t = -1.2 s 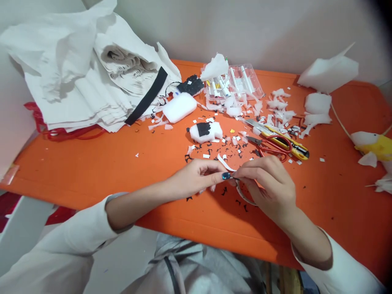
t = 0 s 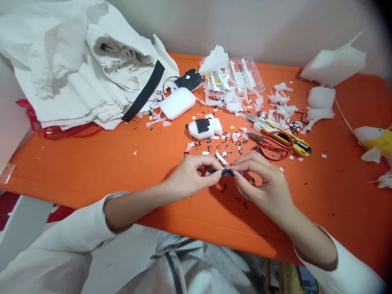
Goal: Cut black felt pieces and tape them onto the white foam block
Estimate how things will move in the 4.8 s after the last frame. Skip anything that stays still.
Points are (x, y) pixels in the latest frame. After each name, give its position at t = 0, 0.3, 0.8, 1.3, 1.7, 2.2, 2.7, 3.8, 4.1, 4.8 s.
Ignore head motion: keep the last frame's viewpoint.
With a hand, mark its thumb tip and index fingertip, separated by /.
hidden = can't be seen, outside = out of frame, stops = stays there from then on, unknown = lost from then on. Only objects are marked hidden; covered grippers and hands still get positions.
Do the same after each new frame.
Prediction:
white foam block with black felt patch: (205, 127) (205, 127) (205, 127) (205, 127) (205, 127) (205, 127) (205, 127) (205, 127) (203, 128) (228, 153)
left hand: (223, 174)/(222, 180) (223, 174)/(222, 180) (222, 176)/(220, 180) (221, 170)/(220, 175) (220, 169)/(220, 173) (222, 161)/(218, 165) (222, 170)/(222, 172) (214, 153)/(225, 169) (201, 138)/(196, 114) (220, 166)/(225, 143)
right hand: (234, 173)/(229, 175) (235, 173)/(228, 174) (257, 153)/(249, 150) (255, 157)/(245, 149) (241, 168)/(237, 165) (231, 184)/(221, 165) (233, 176)/(227, 167) (248, 172)/(241, 175) (247, 165)/(245, 170) (248, 159)/(245, 161)

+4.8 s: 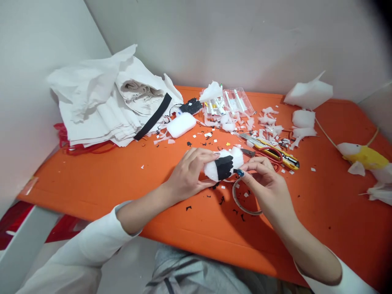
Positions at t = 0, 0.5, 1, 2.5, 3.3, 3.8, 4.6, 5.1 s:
white foam block with black felt patch: (224, 166) (224, 166) (224, 168) (224, 169) (228, 172) (201, 143) stops
left hand: (218, 178)/(220, 157) (220, 182)/(220, 160) (223, 186)/(221, 162) (222, 187)/(219, 163) (220, 184)/(218, 159) (200, 152)/(193, 129) (210, 167)/(205, 173) (212, 171)/(215, 174)
right hand: (240, 170)/(239, 172) (237, 172)/(236, 174) (237, 173)/(235, 173) (237, 174)/(239, 179) (235, 176)/(243, 154) (234, 176)/(224, 173) (228, 177)/(219, 172) (225, 176)/(220, 175)

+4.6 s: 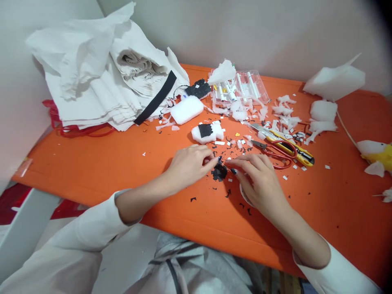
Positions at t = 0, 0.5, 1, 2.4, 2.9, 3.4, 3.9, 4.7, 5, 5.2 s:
left hand: (217, 159)/(210, 164) (220, 163)/(222, 166) (214, 155)/(212, 159) (218, 165)/(225, 163) (218, 165)/(223, 163) (222, 167)/(226, 168) (225, 173)/(227, 177) (228, 169)/(228, 174) (229, 172)/(229, 175) (229, 174)/(231, 175)
right hand: (236, 170)/(227, 164) (234, 169)/(228, 167) (234, 169)/(237, 176) (242, 166)/(243, 174) (232, 169)/(234, 176) (238, 169)/(239, 177) (239, 175)/(238, 179) (235, 169)/(245, 158) (236, 170)/(247, 154) (237, 170)/(248, 153)

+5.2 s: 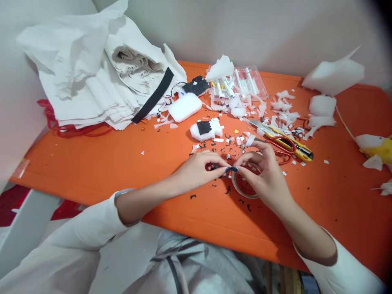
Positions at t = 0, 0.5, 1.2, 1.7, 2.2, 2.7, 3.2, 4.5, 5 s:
thin roll of white tape: (248, 180) (246, 177) (246, 177) (243, 179) (265, 200) (263, 191) stops
left hand: (228, 170)/(230, 172) (228, 174)/(228, 176) (227, 172)/(225, 173) (222, 159)/(217, 164) (220, 160)/(215, 163) (225, 168)/(221, 172) (227, 170)/(225, 174) stops
right hand: (236, 166)/(247, 150) (235, 169)/(242, 150) (237, 168)/(243, 150) (249, 162)/(248, 165) (261, 175)/(258, 179) (239, 168)/(241, 176) (237, 169)/(240, 176) stops

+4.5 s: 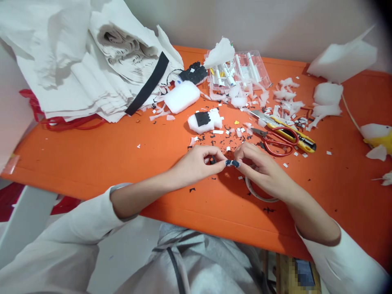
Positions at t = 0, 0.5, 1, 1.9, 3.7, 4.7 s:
red-handled scissors: (276, 139) (276, 139) (276, 139) (276, 139) hidden (248, 176)
left hand: (227, 164)/(225, 169) (229, 164)/(225, 168) (227, 165)/(224, 170) (226, 155)/(223, 161) (219, 153)/(216, 156) (230, 160)/(221, 162)
right hand: (235, 163)/(241, 169) (235, 163)/(240, 169) (234, 167)/(237, 171) (242, 163)/(232, 159) unknown

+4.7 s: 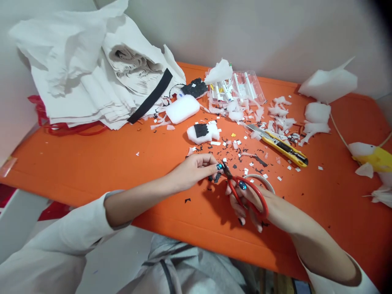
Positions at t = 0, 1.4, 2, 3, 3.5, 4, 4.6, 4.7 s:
red-handled scissors: (243, 189) (243, 192) (243, 194) (251, 190) (256, 188) (269, 193) (269, 155) (273, 154)
left hand: (226, 172)/(218, 174) (228, 169)/(214, 174) (227, 171)/(214, 175) (226, 172)/(216, 177) (226, 169)/(216, 173) (223, 164)/(217, 170) (221, 173)/(222, 176) (219, 179)/(224, 181)
right hand: (237, 188)/(224, 194) (235, 186)/(232, 201) (234, 187)/(230, 201) unknown

